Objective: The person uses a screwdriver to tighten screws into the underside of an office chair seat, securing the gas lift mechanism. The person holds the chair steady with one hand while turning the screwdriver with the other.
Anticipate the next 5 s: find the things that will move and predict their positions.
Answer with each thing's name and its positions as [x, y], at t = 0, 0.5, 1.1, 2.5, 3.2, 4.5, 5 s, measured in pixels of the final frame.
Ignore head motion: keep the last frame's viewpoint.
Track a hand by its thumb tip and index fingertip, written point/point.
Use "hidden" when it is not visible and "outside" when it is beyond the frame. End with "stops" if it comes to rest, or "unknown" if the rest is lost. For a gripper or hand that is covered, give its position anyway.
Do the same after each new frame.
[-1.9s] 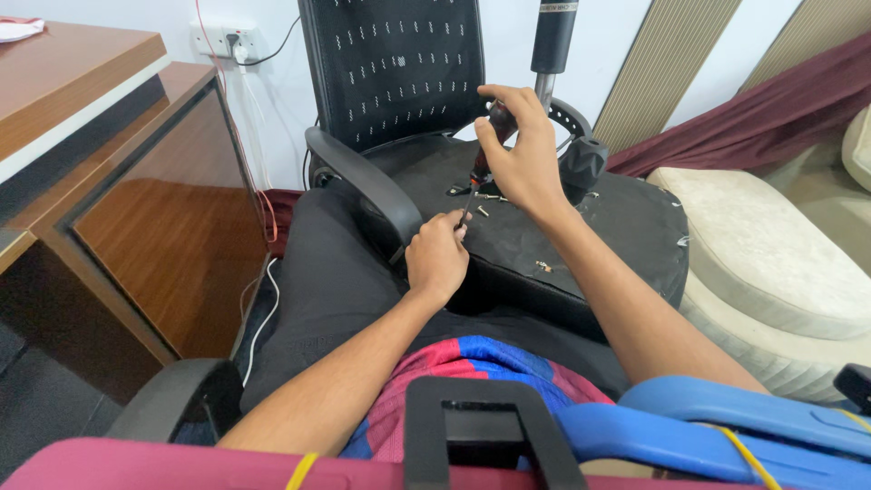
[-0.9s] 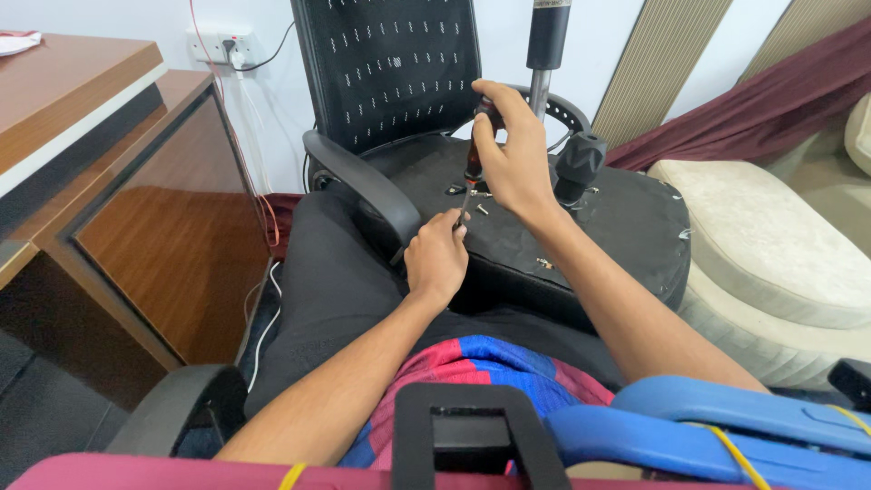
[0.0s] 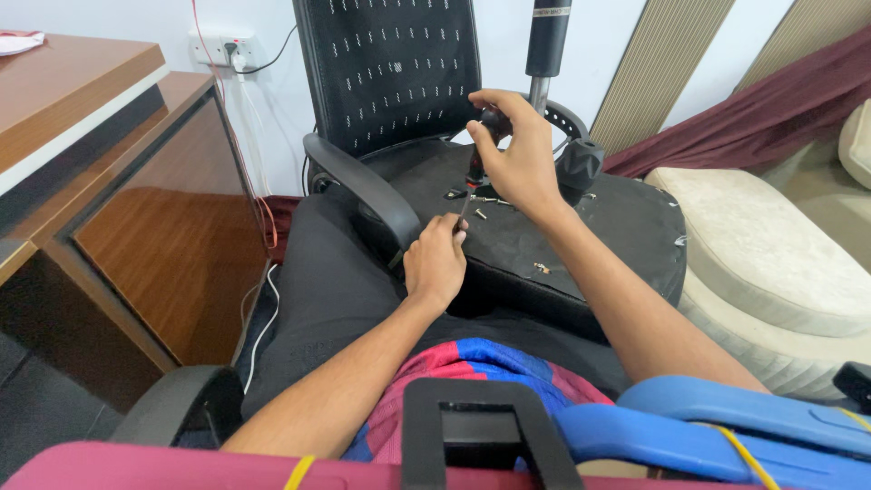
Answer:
right hand: [473, 125]/[476, 96] [489, 128]/[473, 96] [462, 131]/[465, 102] [484, 131]/[480, 96] [482, 130]/[472, 91] [479, 139]/[485, 114] [483, 137]/[485, 101]

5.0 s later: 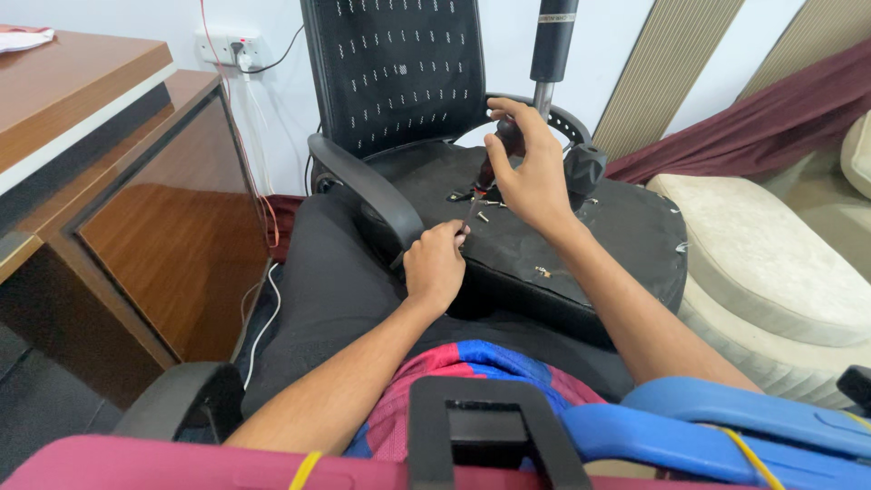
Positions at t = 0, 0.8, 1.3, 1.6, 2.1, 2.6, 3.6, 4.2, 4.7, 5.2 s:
right hand: [489, 137]/[492, 102] [495, 134]/[495, 105] [503, 134]/[496, 97] [493, 134]/[494, 101] [496, 137]/[488, 95] [481, 141]/[479, 111] [484, 139]/[485, 118] [486, 137]/[488, 111] [498, 136]/[484, 103] [477, 137]/[482, 102]

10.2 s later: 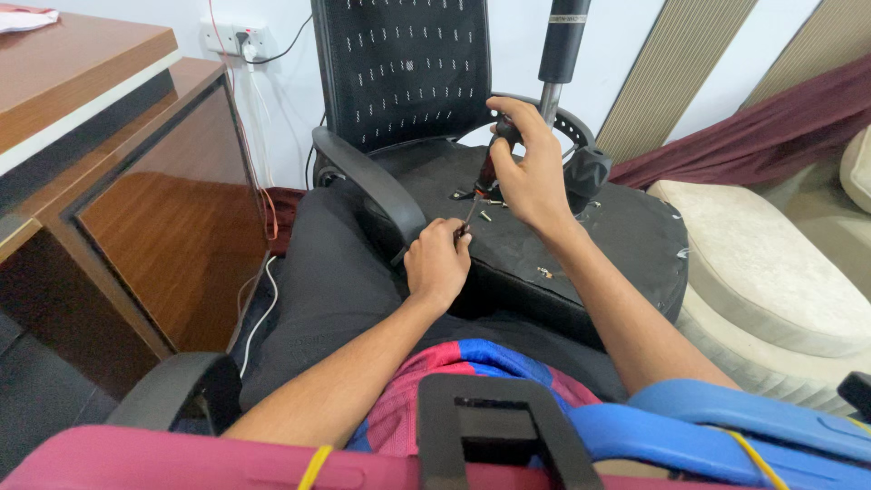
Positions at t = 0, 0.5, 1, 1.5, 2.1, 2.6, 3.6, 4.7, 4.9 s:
right hand: [502, 141]/[490, 102] [489, 140]/[489, 111] [504, 141]/[495, 103] [486, 139]/[489, 114] [503, 143]/[491, 104] [491, 140]/[493, 111] [491, 139]/[491, 111] [483, 146]/[493, 117] [495, 141]/[493, 105]

